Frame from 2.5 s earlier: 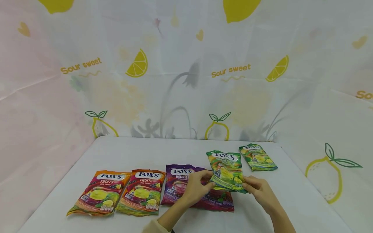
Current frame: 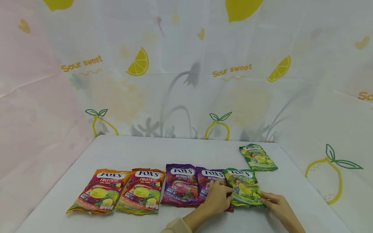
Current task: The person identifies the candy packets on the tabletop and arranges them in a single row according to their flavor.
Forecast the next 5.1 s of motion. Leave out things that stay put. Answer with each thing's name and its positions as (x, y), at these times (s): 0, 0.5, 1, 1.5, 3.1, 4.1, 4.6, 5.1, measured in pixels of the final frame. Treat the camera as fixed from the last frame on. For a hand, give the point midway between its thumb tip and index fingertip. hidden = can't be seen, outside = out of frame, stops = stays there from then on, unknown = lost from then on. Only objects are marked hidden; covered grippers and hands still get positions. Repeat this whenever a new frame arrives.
green Fox's candy packet: (258, 158) (258, 158) (258, 158) (258, 158) (258, 158) hidden (252, 160) (251, 161)
left hand: (231, 196) (232, 192) (233, 199) (234, 198) (244, 171) (240, 168) (240, 166) unknown
right hand: (258, 197) (258, 197) (258, 202) (259, 198) (260, 164) unknown

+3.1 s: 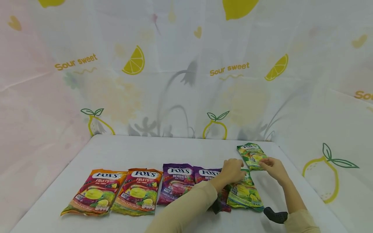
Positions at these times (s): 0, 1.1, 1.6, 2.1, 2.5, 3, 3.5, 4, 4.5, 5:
green Fox's candy packet: (254, 157) hidden (249, 159) (249, 161) (250, 158) (253, 158) (259, 164) (264, 171) (270, 179) (272, 186)

